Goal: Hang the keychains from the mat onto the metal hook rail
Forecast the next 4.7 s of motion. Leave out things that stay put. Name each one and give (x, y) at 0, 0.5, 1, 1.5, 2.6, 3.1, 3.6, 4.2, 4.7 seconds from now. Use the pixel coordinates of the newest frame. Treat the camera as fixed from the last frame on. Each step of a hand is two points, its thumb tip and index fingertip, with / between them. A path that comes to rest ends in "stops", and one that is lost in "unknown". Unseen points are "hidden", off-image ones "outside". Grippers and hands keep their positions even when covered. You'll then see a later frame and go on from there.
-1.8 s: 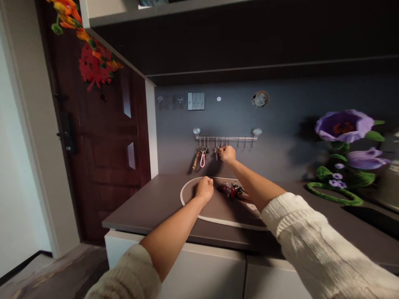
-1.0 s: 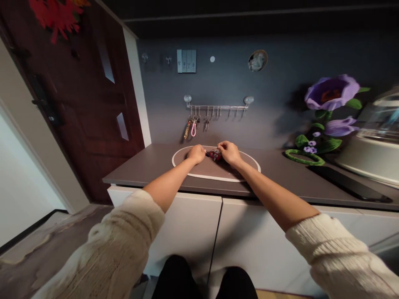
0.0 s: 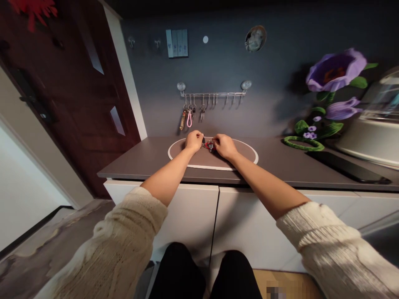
black-headed key on ring: hidden (211, 140) (212, 140) (212, 139) (213, 120) (210, 106) (210, 107) (212, 111) (208, 111)
left hand: (203, 134)/(203, 137) (211, 133)/(210, 135) (213, 134)/(210, 136) (212, 133)/(210, 136) (205, 139)/(206, 144) stops
right hand: (215, 141)/(212, 141) (214, 135)/(212, 136) (214, 135)/(214, 137) (215, 134)/(215, 137) (216, 116)/(216, 119) (214, 103)/(212, 106) (214, 103)/(212, 106) (214, 109)/(212, 111) (217, 119)/(215, 123)

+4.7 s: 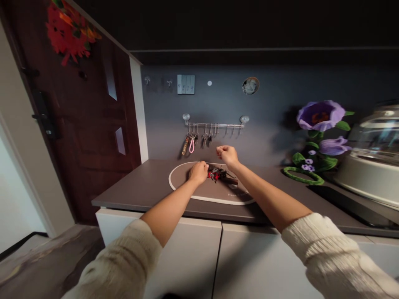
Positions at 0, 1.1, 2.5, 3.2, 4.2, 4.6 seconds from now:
red strap keychain: (216, 176) (215, 176) (215, 172) (217, 171) (214, 149) (216, 141)
left hand: (207, 165)/(207, 168) (210, 172)/(210, 175) (214, 165)/(214, 166) (210, 164)/(211, 168) (206, 164)/(206, 170) (205, 164)/(205, 170)
right hand: (217, 147)/(215, 151) (220, 167)/(218, 169) (218, 167)/(216, 169) (221, 163)/(221, 165) (218, 141)/(218, 144) (219, 133)/(218, 136)

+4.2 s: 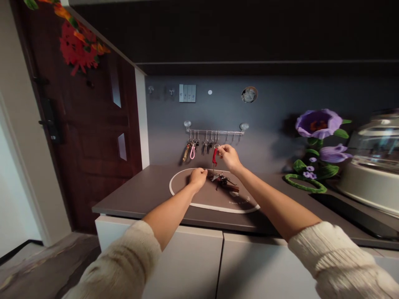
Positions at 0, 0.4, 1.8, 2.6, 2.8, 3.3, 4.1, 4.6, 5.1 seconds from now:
left hand: (206, 171)/(207, 177) (206, 170)/(206, 177) (206, 171)/(207, 178) (206, 170)/(206, 177) (208, 171)/(208, 177) (212, 175)/(212, 178) (218, 177)/(216, 179) (216, 177)/(214, 178) (214, 175)/(215, 177)
right hand: (219, 147)/(218, 150) (220, 140)/(219, 143) (216, 141)/(214, 145) (220, 148)/(218, 150) (223, 154)/(220, 155) (229, 168)/(226, 168) (228, 169)/(225, 171) stops

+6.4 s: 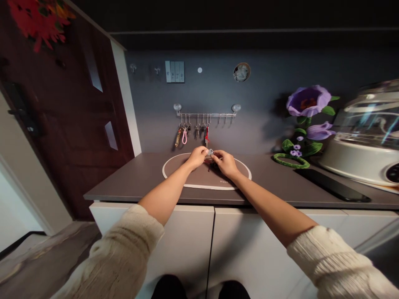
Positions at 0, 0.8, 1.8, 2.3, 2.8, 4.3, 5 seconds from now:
small metal key on ring: (210, 154) (213, 154) (212, 157) (220, 150) (216, 130) (212, 130) (210, 130)
right hand: (213, 156)/(211, 154) (216, 152)/(212, 151) (215, 153)/(215, 155) (222, 145)/(222, 148) (218, 128)/(218, 130) (213, 127)/(211, 130) (222, 149)/(220, 150)

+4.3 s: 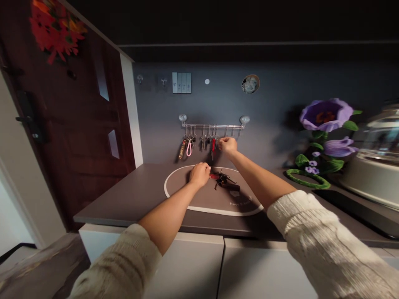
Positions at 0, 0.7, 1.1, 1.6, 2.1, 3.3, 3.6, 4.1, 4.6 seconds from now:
brown leather strap keychain: (229, 184) (229, 184) (229, 184) (229, 187) (226, 184) (222, 179) (221, 180) (222, 176) (229, 166)
left hand: (209, 167)/(210, 171) (217, 173)/(218, 175) (223, 174)/(221, 178) (220, 172)/(219, 179) (219, 167)/(220, 170) (220, 160)/(219, 167) (220, 159)/(219, 167) (218, 160)/(219, 163) (216, 166)/(216, 171)
right hand: (219, 139)/(217, 142) (229, 164)/(227, 165) (230, 170)/(227, 171) (229, 171)/(227, 170) (229, 170)/(226, 170) (225, 167)/(222, 167) (223, 168)/(223, 168) (225, 166)/(225, 168) (233, 153)/(233, 156)

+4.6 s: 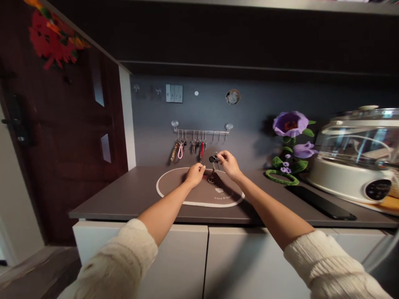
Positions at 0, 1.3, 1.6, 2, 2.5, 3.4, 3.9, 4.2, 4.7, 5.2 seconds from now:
brown leather strap keychain: (213, 164) (214, 151) (210, 150) (211, 154) stops
left hand: (204, 166)/(204, 171) (206, 171)/(203, 173) (206, 171)/(203, 173) (205, 171)/(202, 173) (205, 173)/(202, 175) (208, 178)/(204, 178) (209, 177)/(206, 178) (209, 176)/(208, 178) (207, 171)/(207, 175) (205, 170)/(207, 172)
right hand: (218, 155)/(218, 157) (217, 138)/(217, 140) (215, 140)/(215, 142) (217, 143)/(216, 146) (216, 164)/(215, 165) (211, 178)/(211, 180) (213, 174)/(213, 178) (212, 172)/(213, 175) stops

